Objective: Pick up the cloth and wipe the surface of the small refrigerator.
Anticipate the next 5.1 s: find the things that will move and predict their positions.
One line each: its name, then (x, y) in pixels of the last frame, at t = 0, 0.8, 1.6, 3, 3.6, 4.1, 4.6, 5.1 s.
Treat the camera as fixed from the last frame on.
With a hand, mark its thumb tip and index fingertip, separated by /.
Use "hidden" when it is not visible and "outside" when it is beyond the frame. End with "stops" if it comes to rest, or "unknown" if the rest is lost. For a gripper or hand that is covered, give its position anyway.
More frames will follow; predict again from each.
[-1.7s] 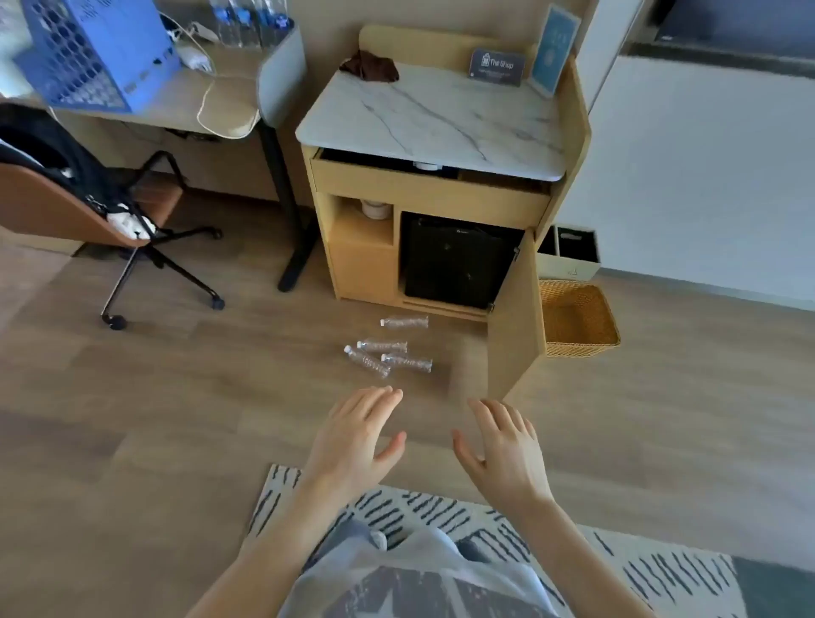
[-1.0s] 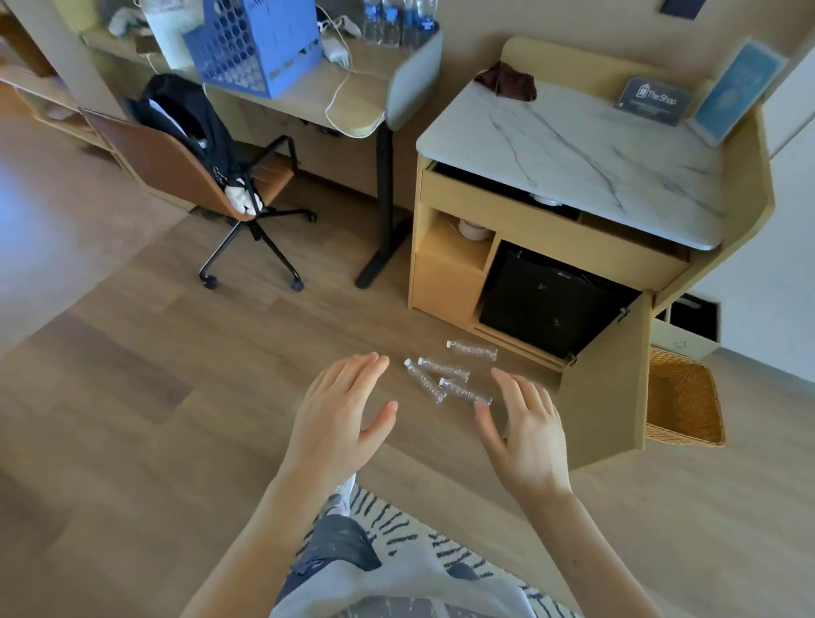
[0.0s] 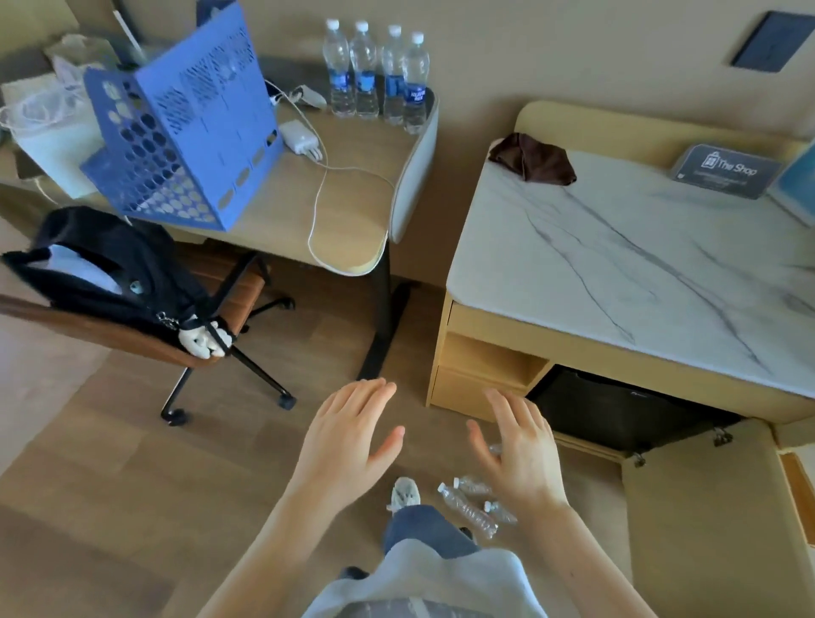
dark brown cloth: (532, 159) (532, 159) (532, 159) (527, 154) (507, 206) (434, 267) (397, 388) outside
left hand: (401, 425)/(394, 391) (453, 187)/(454, 183) (500, 129)/(499, 129) (489, 142)/(487, 138) (472, 194)/(478, 179) (390, 240)/(409, 226) (382, 305)/(419, 296) (433, 599)/(481, 579)
right hand: (476, 421)/(487, 396) (499, 203)/(515, 200) (546, 137)/(556, 128) (530, 143)/(541, 124) (514, 194)/(526, 174) (444, 255)/(459, 236) (419, 381)/(439, 369) outside

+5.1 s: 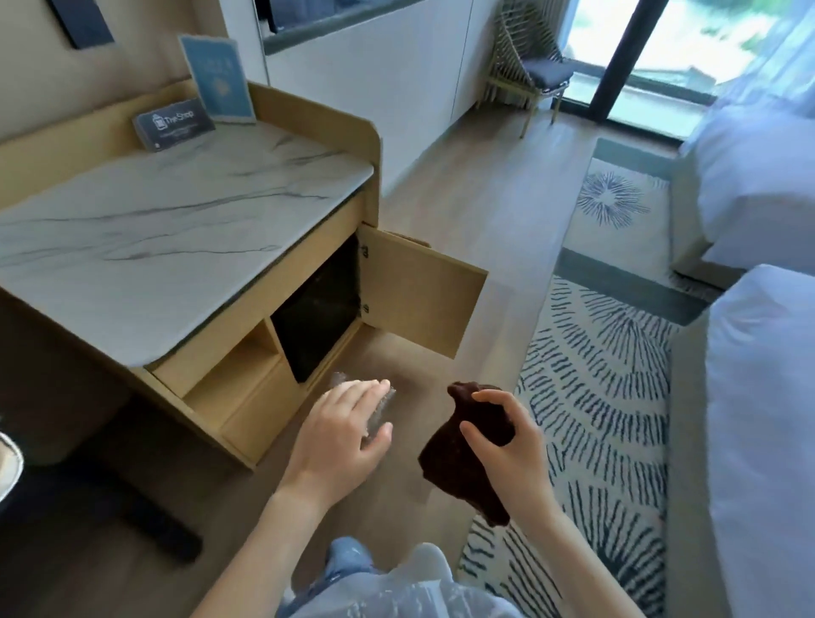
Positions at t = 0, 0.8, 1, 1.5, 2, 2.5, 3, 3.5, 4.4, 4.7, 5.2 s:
dark brown cloth: (465, 451) (497, 277) (482, 241) (464, 212) (415, 221) (362, 308) (351, 324) (330, 296) (325, 301) (319, 314) (312, 320)
left hand: (389, 424)/(386, 389) (442, 277)/(431, 264) (427, 248)/(414, 239) (431, 239)/(407, 235) (389, 245)/(369, 237) (343, 323)/(332, 316) (332, 329)/(323, 323) (312, 316)/(304, 303) (297, 331)/(294, 315) stops
right hand: (464, 428)/(473, 400) (492, 279)/(494, 255) (475, 246)/(475, 222) (452, 215)/(444, 197) (404, 223)/(397, 206) (354, 305)/(350, 296) (342, 320)/(339, 307) (329, 288)/(332, 272) (326, 290)/(332, 285) (310, 312)/(313, 303) (304, 321)/(306, 311)

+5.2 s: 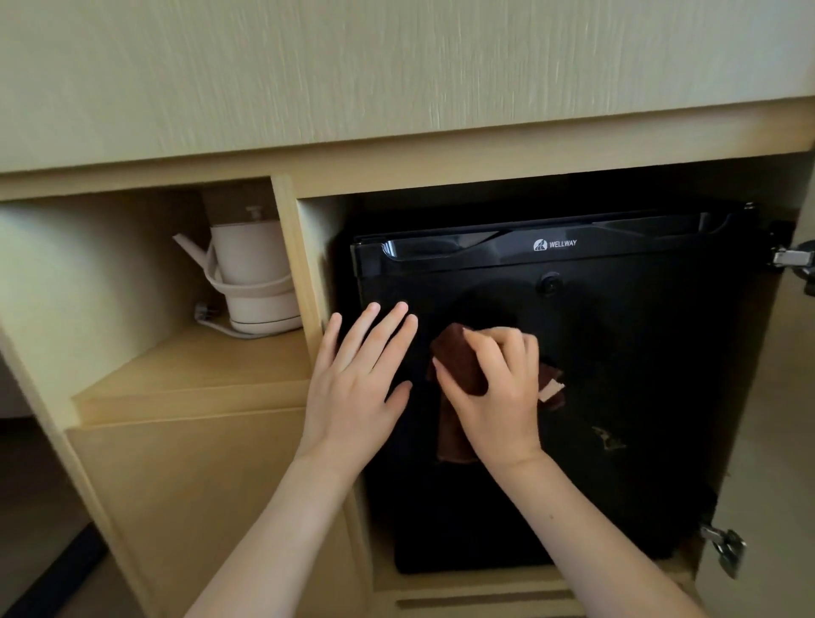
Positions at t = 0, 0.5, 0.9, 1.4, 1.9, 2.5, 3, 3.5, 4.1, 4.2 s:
dark brown cloth: (478, 390) (481, 370) (488, 344) (471, 341) (443, 338) (402, 359) (416, 362) (536, 343) (627, 340) (612, 340)
left hand: (401, 378)/(406, 311) (385, 369)/(374, 297) (380, 367)/(370, 297) (340, 353)/(309, 279) (334, 363)/(307, 285) (326, 373)/(305, 290) (329, 371)/(305, 290) (413, 344)/(380, 274) (418, 343)/(381, 281) (430, 343)/(400, 282)
right hand: (443, 359)/(463, 333) (442, 336)/(461, 312) (458, 303)/(483, 284) (451, 296)/(480, 284) (414, 292)/(441, 275) (366, 325)/(385, 301) (386, 325)/(409, 302) (520, 297)/(552, 281) (643, 279)/(672, 285) (621, 281)/(651, 283)

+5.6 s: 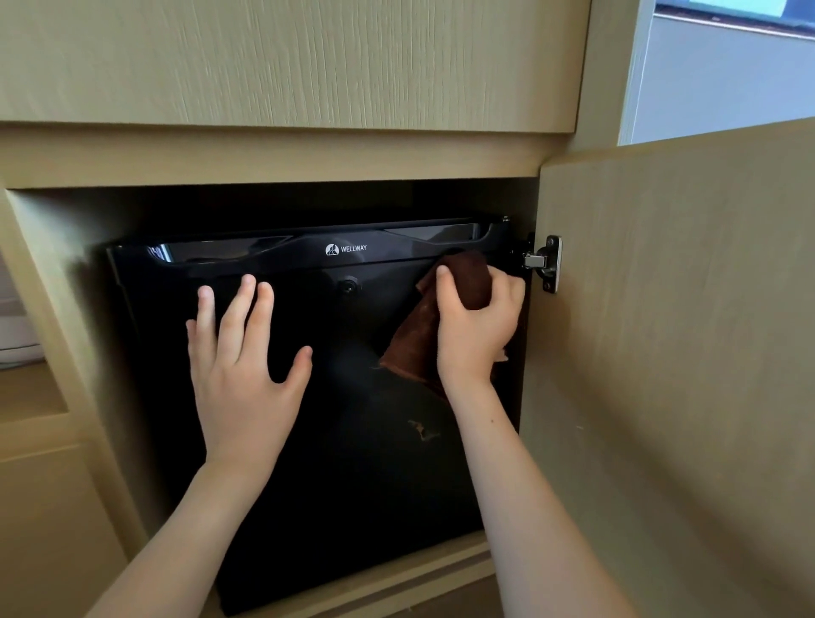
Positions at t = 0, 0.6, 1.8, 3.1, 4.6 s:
dark brown cloth: (437, 321) (429, 384) (401, 458) (455, 329) (374, 381)
left hand: (298, 348)/(257, 288) (295, 356)/(259, 295) (287, 396)/(266, 341) (285, 400)/(264, 343) (276, 404)/(262, 346)
right hand: (444, 266)/(464, 266) (438, 335)/(463, 342) (416, 404)/(437, 413) (480, 276)/(507, 276) (381, 334)/(409, 323)

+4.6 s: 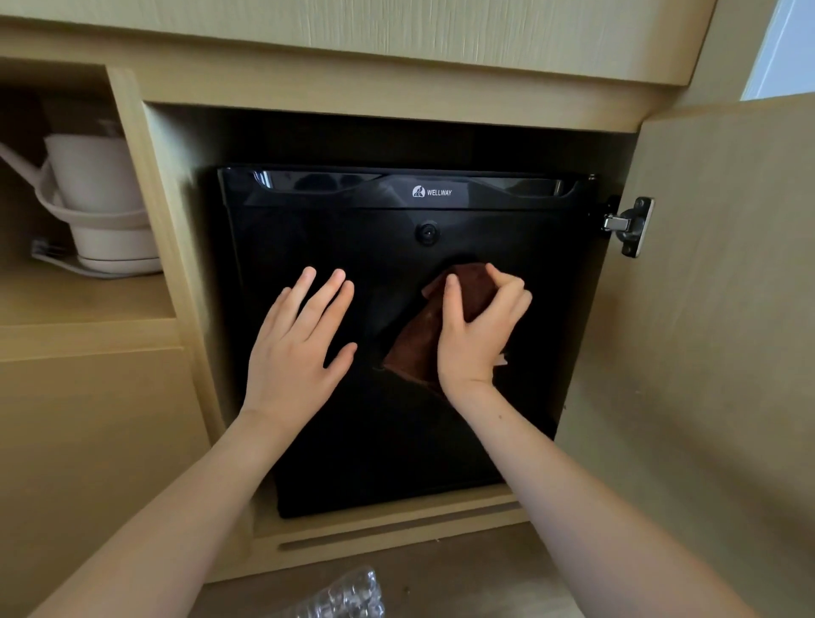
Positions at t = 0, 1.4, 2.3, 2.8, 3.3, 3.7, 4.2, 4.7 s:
dark brown cloth: (442, 325) (393, 422) (363, 384) (350, 380) (340, 379) (325, 349) (298, 334) (273, 339)
left hand: (348, 336)/(341, 280) (322, 355)/(321, 303) (289, 345)/(274, 283) (269, 335)/(265, 282) (214, 336)/(197, 274) (213, 344)/(189, 281) (212, 341)/(182, 283) (208, 342)/(182, 285)
right hand: (454, 280)/(482, 272) (383, 382)/(410, 369) (356, 346)/(388, 332) (337, 343)/(370, 328) (325, 339)/(359, 325) (305, 307)/(341, 291) (270, 290)/(302, 274) (241, 294)/(269, 273)

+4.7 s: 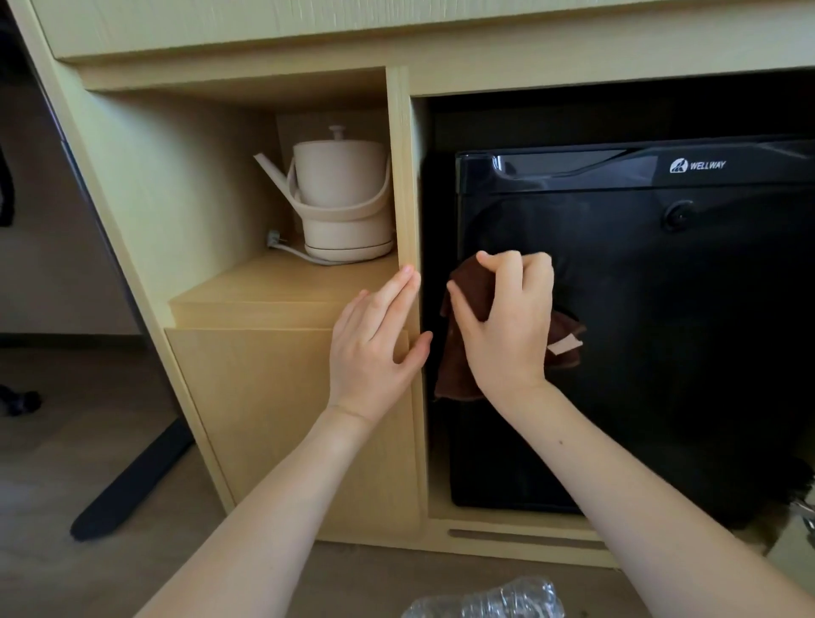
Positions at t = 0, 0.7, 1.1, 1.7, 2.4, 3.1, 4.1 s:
dark brown cloth: (489, 329) (492, 432) (489, 387) (540, 428) (572, 397) (576, 413) (603, 404)
left hand: (420, 326)/(406, 271) (420, 325)/(409, 270) (421, 327)/(410, 272) (478, 311)/(470, 258) (495, 337)/(460, 278) (490, 336)/(466, 280) (538, 341)/(522, 286)
right hand: (460, 282)/(489, 261) (462, 397)/(485, 376) (476, 352)/(503, 334) (518, 390)/(544, 371) (560, 351)/(587, 336) (564, 374)/(595, 356) (636, 358)/(671, 363)

